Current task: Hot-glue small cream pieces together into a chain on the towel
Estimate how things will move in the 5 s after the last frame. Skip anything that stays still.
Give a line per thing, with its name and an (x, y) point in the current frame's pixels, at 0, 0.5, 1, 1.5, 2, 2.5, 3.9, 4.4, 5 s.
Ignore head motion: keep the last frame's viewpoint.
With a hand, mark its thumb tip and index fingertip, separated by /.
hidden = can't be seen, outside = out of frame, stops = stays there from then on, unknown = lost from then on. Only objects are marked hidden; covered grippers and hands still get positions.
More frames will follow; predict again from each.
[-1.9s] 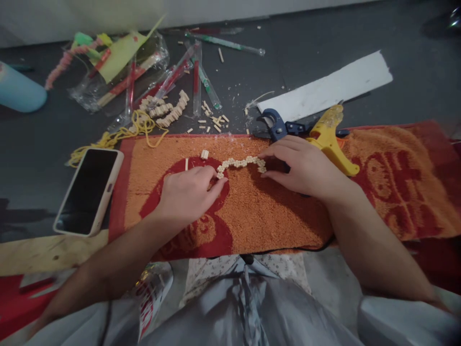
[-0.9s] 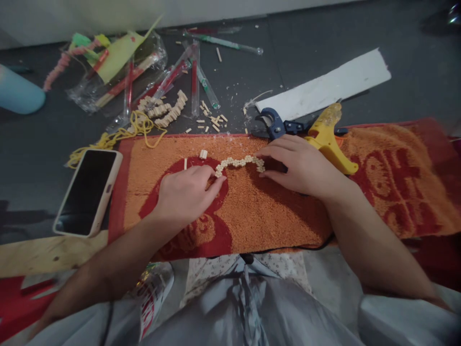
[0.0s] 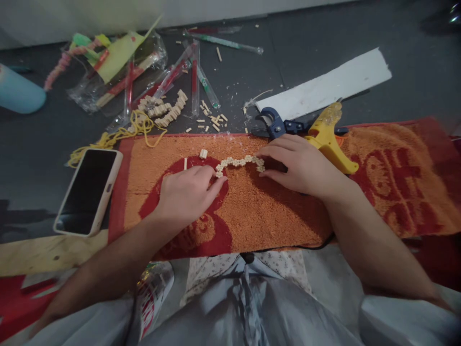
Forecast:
left hand: (219, 177)/(210, 181) (220, 177)/(210, 180) (220, 177)/(210, 181) (222, 176)/(210, 184) (221, 176)/(210, 182) (222, 178)/(209, 180) (214, 166)/(227, 157) (215, 167)/(227, 159) (216, 166)/(224, 163)
right hand: (262, 168)/(253, 158) (262, 168)/(253, 158) (262, 168)/(254, 158) (261, 168)/(253, 158) (262, 168)/(254, 157) (262, 169)/(254, 158) (217, 178)/(224, 179) (219, 177)/(222, 178) (219, 175)/(222, 178)

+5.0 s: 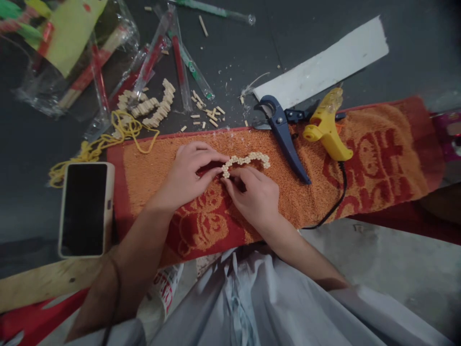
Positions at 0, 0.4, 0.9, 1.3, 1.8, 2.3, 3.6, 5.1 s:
right hand: (225, 176)/(228, 177) (225, 176)/(228, 176) (225, 176)/(228, 176) (225, 177)/(227, 173) (225, 179)/(227, 178) (224, 179)/(228, 178) (256, 168)/(257, 152) (259, 162)/(259, 152)

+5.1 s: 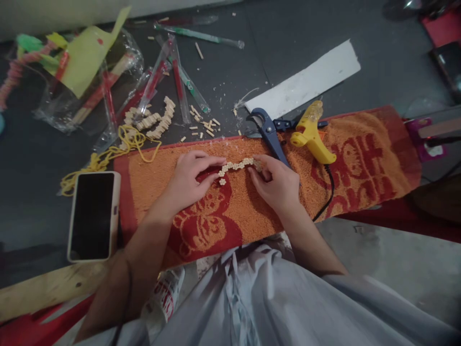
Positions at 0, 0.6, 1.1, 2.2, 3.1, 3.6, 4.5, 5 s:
right hand: (253, 167)/(252, 158) (253, 167)/(252, 159) (252, 167)/(252, 159) (253, 168)/(252, 159) (255, 172)/(258, 163) (258, 172)/(259, 164) (259, 173)/(260, 169) (260, 173)/(261, 171)

